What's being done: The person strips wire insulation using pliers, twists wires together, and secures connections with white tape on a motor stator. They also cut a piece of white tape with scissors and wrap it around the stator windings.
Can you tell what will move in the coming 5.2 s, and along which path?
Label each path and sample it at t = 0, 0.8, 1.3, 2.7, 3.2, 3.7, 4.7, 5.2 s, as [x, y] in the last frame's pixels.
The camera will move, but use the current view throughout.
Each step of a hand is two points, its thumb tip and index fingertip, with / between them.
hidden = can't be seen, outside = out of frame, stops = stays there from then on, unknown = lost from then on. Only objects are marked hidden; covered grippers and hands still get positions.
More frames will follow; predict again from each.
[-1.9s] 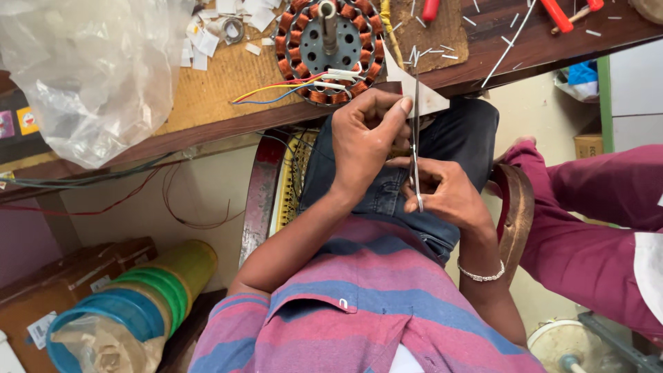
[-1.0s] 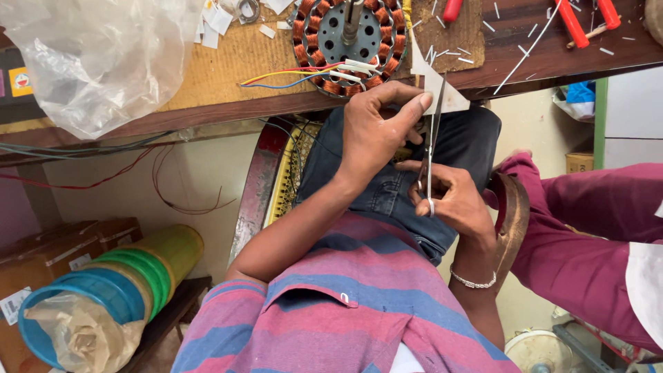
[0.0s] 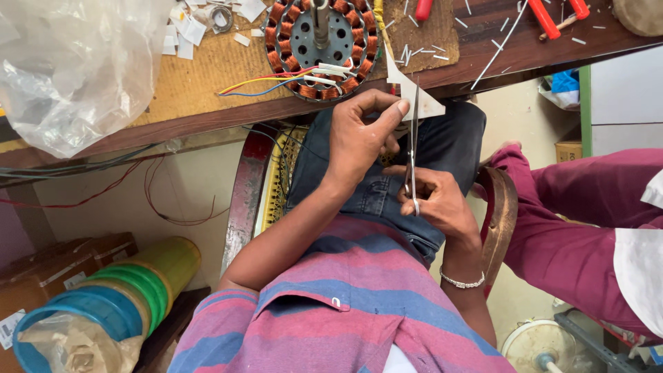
metal scissors: [412, 153] [486, 146] [416, 177] [414, 158] [418, 153] [425, 152] [482, 94] [475, 100]
white insulation paper sheet: [412, 95] [423, 101] [411, 102] [416, 112] [416, 105] [422, 103] outside outside
small white paper strip: hidden hidden hidden hidden hidden hidden [458, 20] [471, 66]
left hand: [403, 104]/[406, 109] [411, 113]/[412, 111] [401, 112]/[402, 112] [402, 122]/[405, 123] [407, 112]/[408, 115] [417, 109]/[418, 115] [451, 20]/[452, 21] [462, 54]/[462, 60]
right hand: [398, 215]/[387, 175] [432, 186]/[437, 148] [403, 236]/[385, 186] [400, 224]/[387, 173] [397, 215]/[391, 175] [402, 203]/[400, 187] [450, 175]/[423, 135] [452, 179]/[421, 142]

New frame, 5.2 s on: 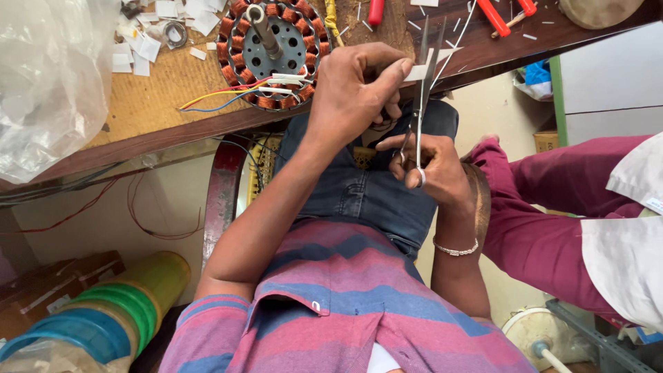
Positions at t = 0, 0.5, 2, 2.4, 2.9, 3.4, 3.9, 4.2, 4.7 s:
metal scissors: [420, 109] [410, 112] outside outside stops
small white paper strip: [416, 73] [405, 75] [348, 147] [364, 129] [390, 175] [265, 63] [269, 80] hidden hidden
copper-wound motor stator: [275, 52] [275, 52] [275, 52] [275, 52] [275, 52] [275, 52] [263, 46] stops
left hand: [405, 62]/[408, 67] [400, 60]/[402, 72] [340, 161]/[345, 153] [351, 146]/[367, 144] [368, 168]/[378, 166] [244, 118]/[200, 77] [261, 92]/[252, 62] [268, 96]/[258, 76] [283, 99]/[268, 80]
right hand: [412, 186]/[384, 149] [407, 187]/[374, 151] outside [420, 90]/[403, 82] [380, 161]/[386, 157] [278, 52]/[275, 3] [286, 69]/outside [280, 67]/[280, 43] [289, 81]/[283, 70]

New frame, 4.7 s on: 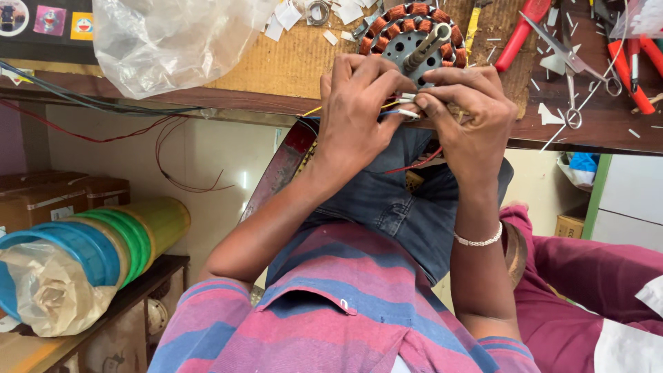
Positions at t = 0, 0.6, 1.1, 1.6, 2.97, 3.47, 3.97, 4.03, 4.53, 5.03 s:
copper-wound motor stator: [412, 60] [412, 63] [413, 60] [413, 69] [451, 41] [451, 33] [439, 31] [440, 34] [443, 46] [418, 57]
red and clear cable tie packet: [639, 19] [639, 19] [639, 19] [639, 19] hidden hidden [624, 19] stops
left hand: [408, 110]/[408, 89] [395, 114]/[399, 94] [404, 105]/[408, 86] [403, 107]/[405, 103] [417, 103]/[418, 95] [423, 99]/[421, 93] [421, 98]/[415, 90] [420, 99]/[413, 90] [412, 101]/[407, 95] [414, 104]/[413, 93]
right hand: [422, 97]/[426, 85] [403, 114]/[412, 105] [427, 111]/[435, 94] [469, 102]/[472, 81] unknown

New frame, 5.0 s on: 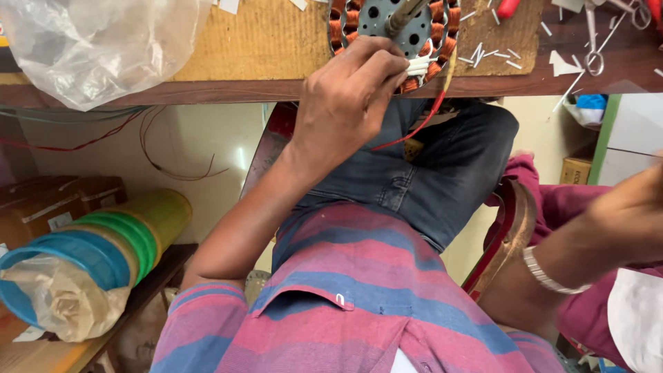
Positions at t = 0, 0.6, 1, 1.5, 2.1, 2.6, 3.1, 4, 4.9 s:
copper-wound motor stator: [394, 26] [406, 36] [408, 26] [411, 18] [399, 14] [391, 9] [381, 5] [388, 6] [387, 5]
white cable tie: hidden [425, 123] [408, 112] [412, 68] [406, 42] [394, 29] [395, 45] [402, 54] [398, 55]
left hand: [399, 75]/[397, 63] [404, 78]/[401, 70] [407, 77]/[398, 72] [407, 76]/[402, 66] [402, 76]/[401, 59] [401, 73]/[391, 58] [395, 69]/[385, 56] [391, 70]/[392, 61] [389, 70]/[390, 61]
right hand: [651, 112]/outside [439, 166]/[449, 168] [412, 158]/[418, 156] [403, 115]/[411, 112] [416, 66]/[425, 56] [424, 0]/outside [414, 48]/[420, 40] [414, 62]/[414, 47] [417, 57]/[407, 43]

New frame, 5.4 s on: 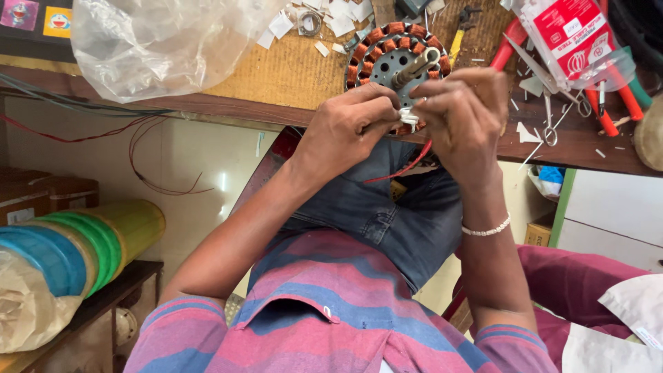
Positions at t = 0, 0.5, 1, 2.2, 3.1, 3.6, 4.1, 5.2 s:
metal scissors: [545, 81] [545, 81] [545, 81] [545, 81] [545, 81] [545, 81] [545, 81] [412, 188]
copper-wound motor stator: [398, 75] [390, 77] [394, 75] [406, 69] [394, 71] [387, 75] [405, 50] [407, 75]
white cable tie: [406, 109] [403, 107] [413, 106] [405, 109] [400, 103] [403, 105] [413, 81] [390, 100]
left hand: [394, 122]/[393, 114] [386, 124]/[390, 115] [385, 116]/[392, 101] [392, 111]/[390, 96] [396, 112]/[387, 100] [400, 114]/[387, 100] [411, 104]/[409, 76] [391, 105]/[388, 98]
right hand: [408, 99]/[423, 101] [410, 84]/[424, 93] [425, 107]/[430, 90] [405, 115]/[422, 100] [397, 78]/[412, 90] [432, 74]/[419, 91] [553, 91]/[602, 75] [424, 201]/[405, 184]

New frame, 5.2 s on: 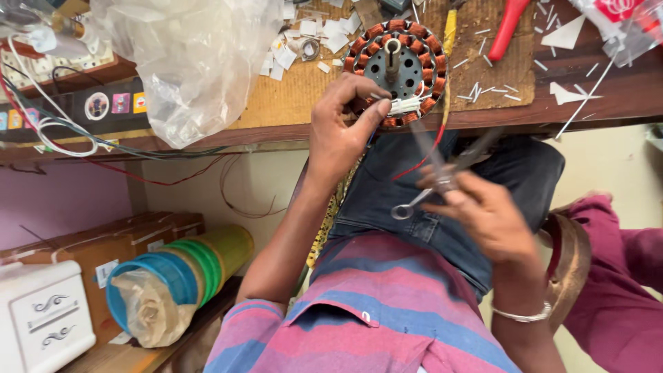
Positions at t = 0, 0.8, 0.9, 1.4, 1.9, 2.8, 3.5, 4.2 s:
metal scissors: [443, 178] [411, 157] [415, 158] outside [555, 19] [555, 19] [555, 19] hidden
copper-wound motor stator: [396, 73] [398, 72] [396, 67] [394, 68] [394, 72] [407, 77] [399, 87] [406, 79]
white cable tie: [383, 99] [396, 107] [397, 104] [397, 104] hidden hidden hidden hidden
left hand: [387, 104]/[383, 98] [383, 124]/[378, 122] [375, 119]/[371, 117] [382, 140]/[377, 99] [399, 137]/[394, 99] [406, 144]/[405, 108] [404, 146]/[396, 115] [396, 131]/[403, 113]
right hand: [450, 189]/[430, 176] [417, 176]/[405, 148] [422, 177]/[409, 149] [512, 49]/outside [416, 97]/[445, 53] [554, 119]/[545, 117] [564, 152]/[546, 148] [418, 123]/[429, 108]

